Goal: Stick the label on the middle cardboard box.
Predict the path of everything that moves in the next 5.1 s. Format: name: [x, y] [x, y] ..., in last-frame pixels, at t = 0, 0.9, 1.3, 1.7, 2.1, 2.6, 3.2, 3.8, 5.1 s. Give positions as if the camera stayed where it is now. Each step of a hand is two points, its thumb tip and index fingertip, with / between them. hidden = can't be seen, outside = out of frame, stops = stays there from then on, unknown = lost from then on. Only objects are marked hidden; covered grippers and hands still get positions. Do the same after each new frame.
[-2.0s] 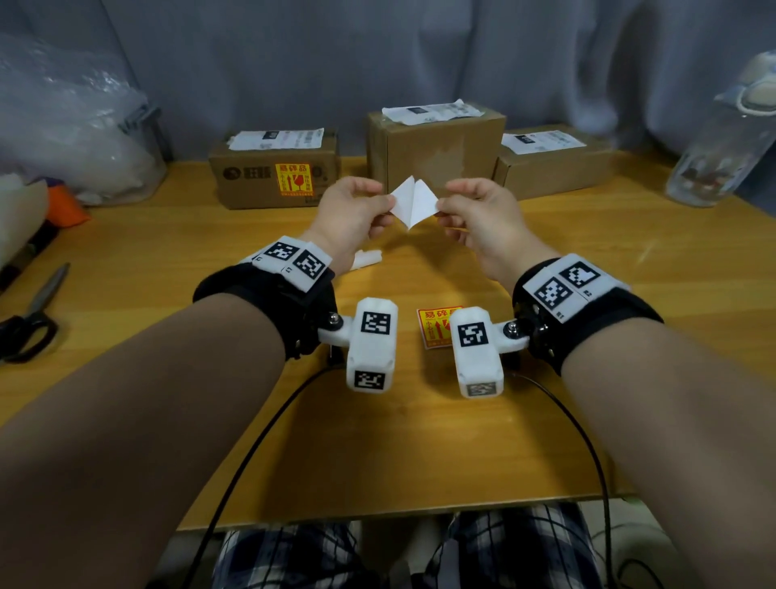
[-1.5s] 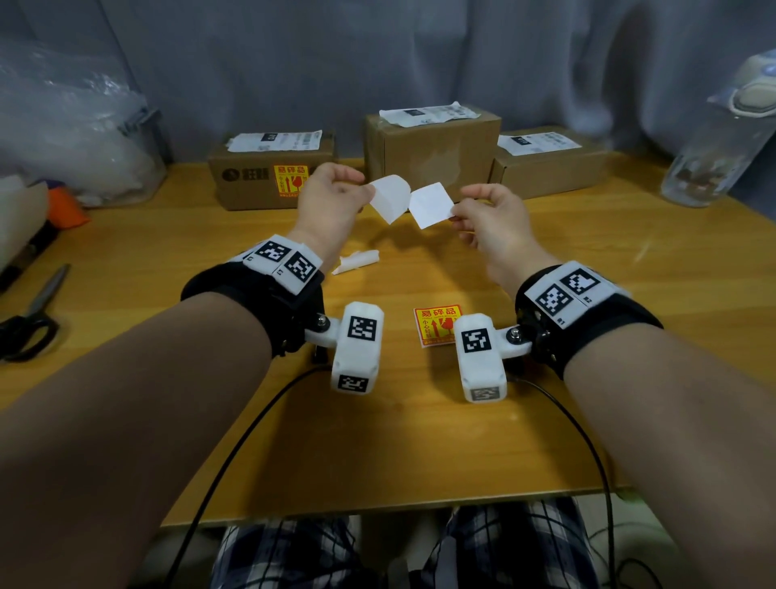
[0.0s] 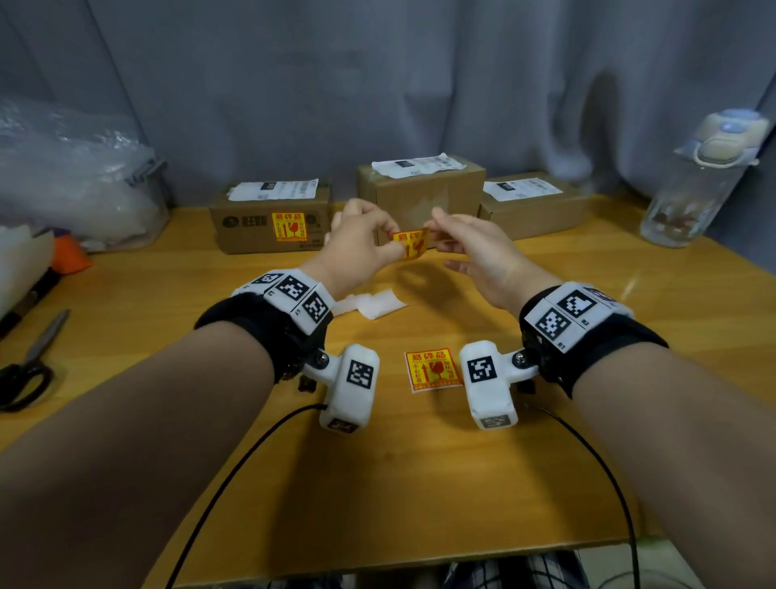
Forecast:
yellow and red fragile label: [410, 244] [427, 199] [420, 167] [414, 177] [409, 189] stops
left hand: [405, 242]/[402, 239] [389, 196]/[377, 166] [376, 159]/[371, 166] [387, 166]/[379, 167] [384, 163]/[377, 162] [382, 162]/[376, 162] [389, 160]/[380, 164] [401, 173]/[381, 165] [406, 202]/[378, 165]
right hand: [428, 215]/[420, 225] [426, 197]/[433, 200] [425, 165]/[431, 173] [415, 173]/[423, 189] [411, 181]/[422, 189] [414, 183]/[421, 197] [411, 182]/[417, 199] [414, 186]/[428, 200] [404, 207]/[427, 154]

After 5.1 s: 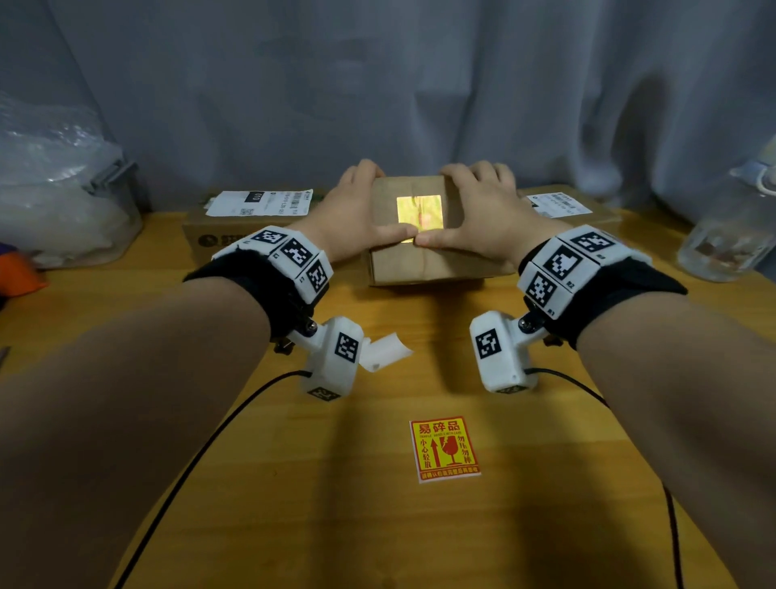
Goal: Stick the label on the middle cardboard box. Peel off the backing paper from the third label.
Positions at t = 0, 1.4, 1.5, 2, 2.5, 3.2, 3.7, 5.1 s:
yellow and red fragile label: [421, 217] [426, 250] [421, 262] [401, 243] [383, 228] [383, 244] stops
tall cardboard box: [434, 232] [443, 254] [436, 254] [419, 234] [402, 220] [405, 236] stops
yellow and red fragile label: [445, 448] [445, 448] [445, 448] [445, 448] [445, 448] [445, 448] [438, 396] [458, 348]
left hand: [415, 229]/[383, 182] [421, 217]/[393, 206] [417, 257]/[392, 214] [392, 205]/[373, 202] [372, 184]/[354, 179] [427, 322]/[411, 319] [424, 325]/[410, 332] [425, 315]/[431, 322]
right hand: [413, 235]/[442, 169] [430, 221]/[451, 201] [428, 247]/[452, 209] [453, 211]/[431, 191] [441, 213]/[453, 163] [442, 420]/[449, 391] [436, 402]/[438, 383] [431, 323]/[434, 327]

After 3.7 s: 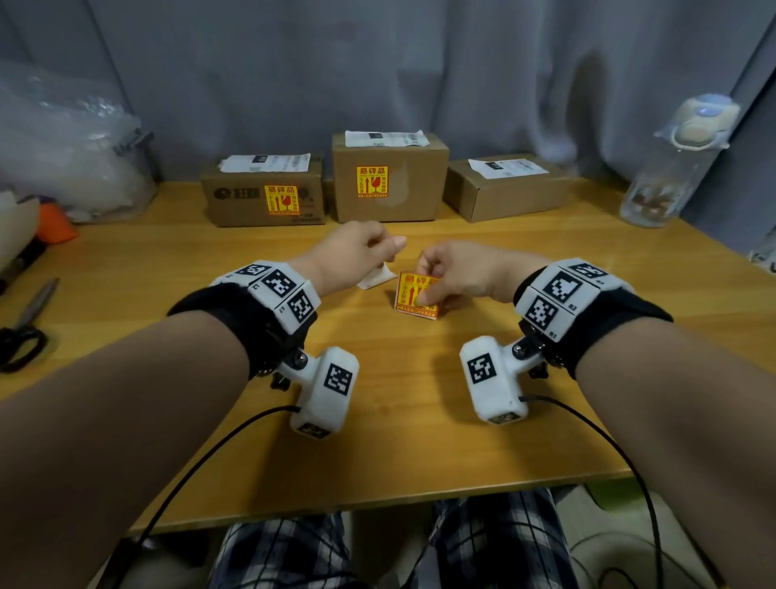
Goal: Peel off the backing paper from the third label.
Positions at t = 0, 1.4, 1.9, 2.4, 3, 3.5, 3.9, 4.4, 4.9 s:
yellow and red fragile label: [418, 295] [432, 254] [433, 255] [429, 255] [431, 257] [418, 247] [405, 242] [405, 225] [407, 227]
left hand: [406, 239]/[395, 253] [407, 232]/[412, 237] [404, 237]/[410, 241] [403, 237]/[409, 242] [407, 238]/[410, 244] [402, 230]/[407, 234] [404, 222]/[409, 226] [402, 225]/[403, 223] [401, 210]/[406, 218]
right hand: [417, 303]/[418, 287] [412, 238]/[414, 239] [414, 242]/[411, 243] [411, 243]/[409, 244] [413, 246]/[410, 246] [410, 224]/[425, 220] [405, 220]/[408, 227] [407, 227]/[406, 226] [410, 219]/[403, 211]

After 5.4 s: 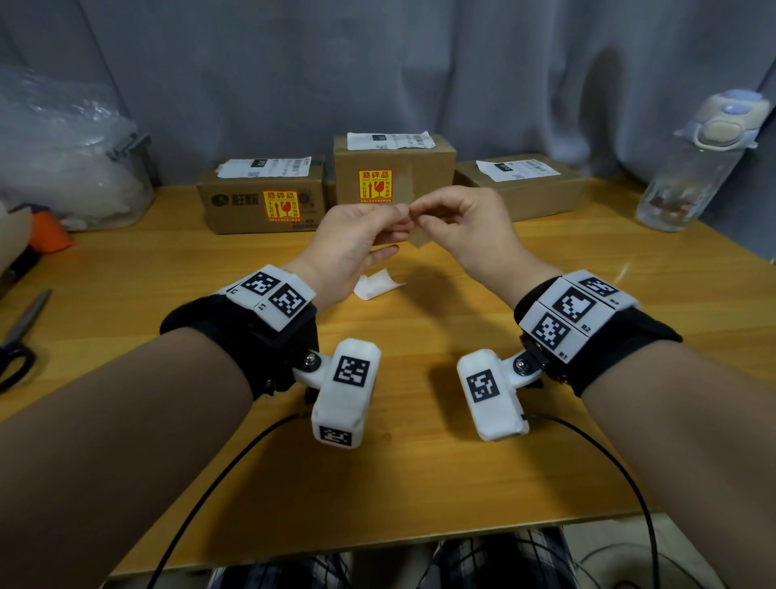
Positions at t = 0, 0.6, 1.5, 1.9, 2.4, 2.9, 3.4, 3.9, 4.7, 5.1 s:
yellow and red fragile label: [417, 231] [409, 236] [404, 242] [404, 248] [403, 248] [409, 241] [411, 246] [406, 242] [407, 241] [404, 225]
white backing paper: hidden hidden hidden hidden [403, 244] [410, 234] [411, 239] [409, 241] [397, 236] [392, 216]
left hand: [405, 209]/[415, 218] [403, 215]/[408, 225] [403, 222]/[408, 231] [405, 231]/[409, 233] [401, 233]/[406, 237] [419, 223]/[414, 234] [408, 229]/[417, 244] [403, 233]/[398, 221] [408, 224]/[411, 218] [394, 218]/[401, 213]
right hand: [416, 216]/[403, 202] [409, 218]/[401, 215] [407, 224]/[401, 223] [411, 230]/[406, 234] [412, 225]/[404, 242] [413, 230]/[413, 239] [415, 232]/[412, 245] [425, 238]/[405, 232] [420, 224]/[415, 221] [421, 221]/[418, 218]

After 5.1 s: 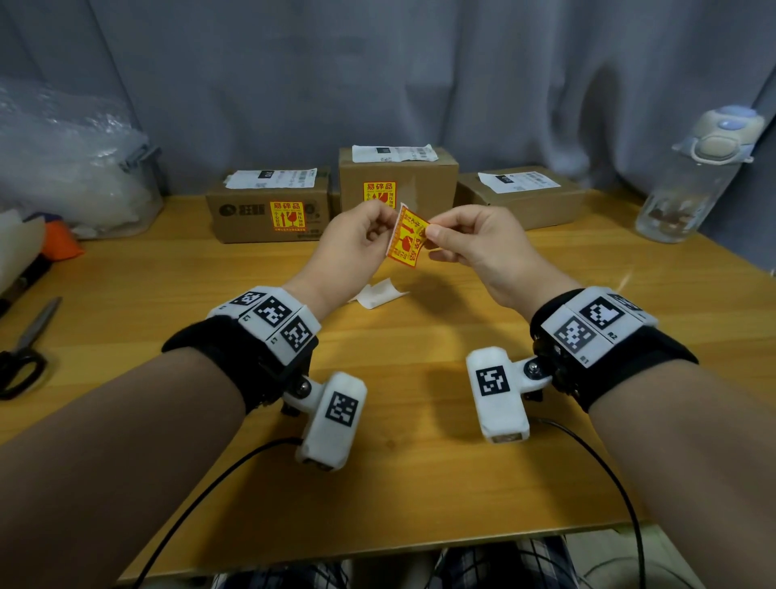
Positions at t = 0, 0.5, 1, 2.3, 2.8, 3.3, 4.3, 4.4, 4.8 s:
yellow and red fragile label: [407, 236] [413, 240] [426, 228] [425, 261] [429, 265] [424, 240] [420, 238] [421, 225] [424, 221]
white backing paper: [396, 227] [404, 228] [409, 221] [413, 259] [413, 263] [407, 230] [404, 231] [400, 218] [407, 230]
left hand: [398, 229]/[405, 224] [406, 233]/[406, 229] [413, 228]/[414, 213] [416, 238]/[432, 216] [413, 240]/[415, 238] [403, 222]/[405, 222] [403, 222]/[407, 220] [398, 224]/[400, 224] [413, 226]/[417, 228]
right hand: [424, 232]/[421, 229] [425, 242]/[428, 241] [426, 234]/[428, 228] [419, 244]/[420, 247] [417, 249]/[416, 249] [421, 224]/[421, 217] [413, 214]/[416, 215] [419, 203]/[420, 205] [413, 202]/[415, 202]

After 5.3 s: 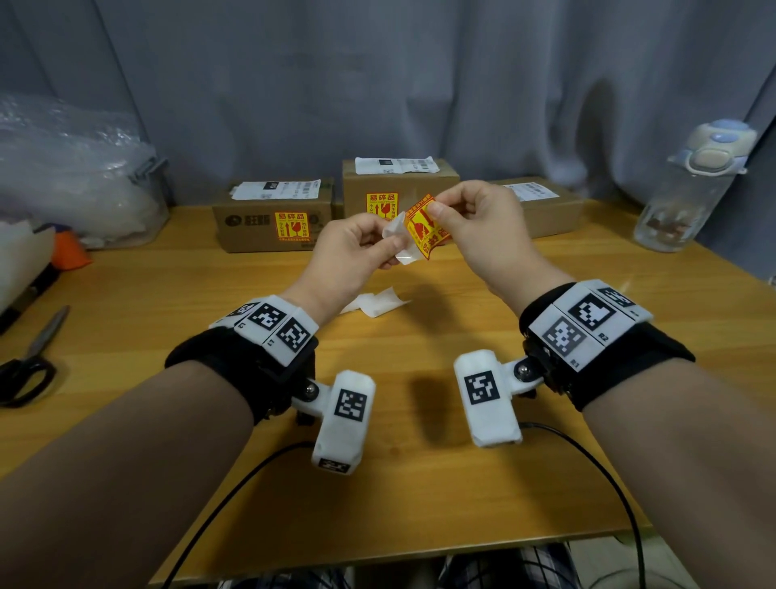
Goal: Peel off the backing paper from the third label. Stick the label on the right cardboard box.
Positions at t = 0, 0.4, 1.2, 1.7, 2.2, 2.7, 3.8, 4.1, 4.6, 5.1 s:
yellow and red fragile label: [427, 225] [434, 215] [482, 205] [455, 235] [495, 243] [557, 207] [594, 205] [594, 182] [548, 226] [544, 224]
white backing paper: [401, 238] [403, 231] [365, 267] [364, 288] [364, 288] [364, 288] [364, 288] hidden hidden hidden
low flat cardboard box: [540, 206] [540, 206] [540, 206] [540, 206] [540, 206] [540, 206] [702, 176] [722, 203] [766, 203] [752, 197]
left hand: [404, 237]/[404, 239] [398, 236]/[395, 240] [360, 261]/[367, 267] [369, 278]/[384, 269] [491, 230]/[481, 225] [523, 214]/[494, 203] [504, 245]/[519, 184] [497, 254]/[499, 191] [504, 264]/[525, 190] [503, 262]/[527, 189]
right hand: [428, 200]/[429, 204] [443, 187]/[444, 191] [483, 189]/[482, 193] [439, 256]/[450, 218] [488, 263]/[482, 218] [544, 195]/[548, 203] [585, 199]/[592, 200] [587, 169]/[596, 188] [534, 210]/[552, 228] [530, 209]/[555, 220]

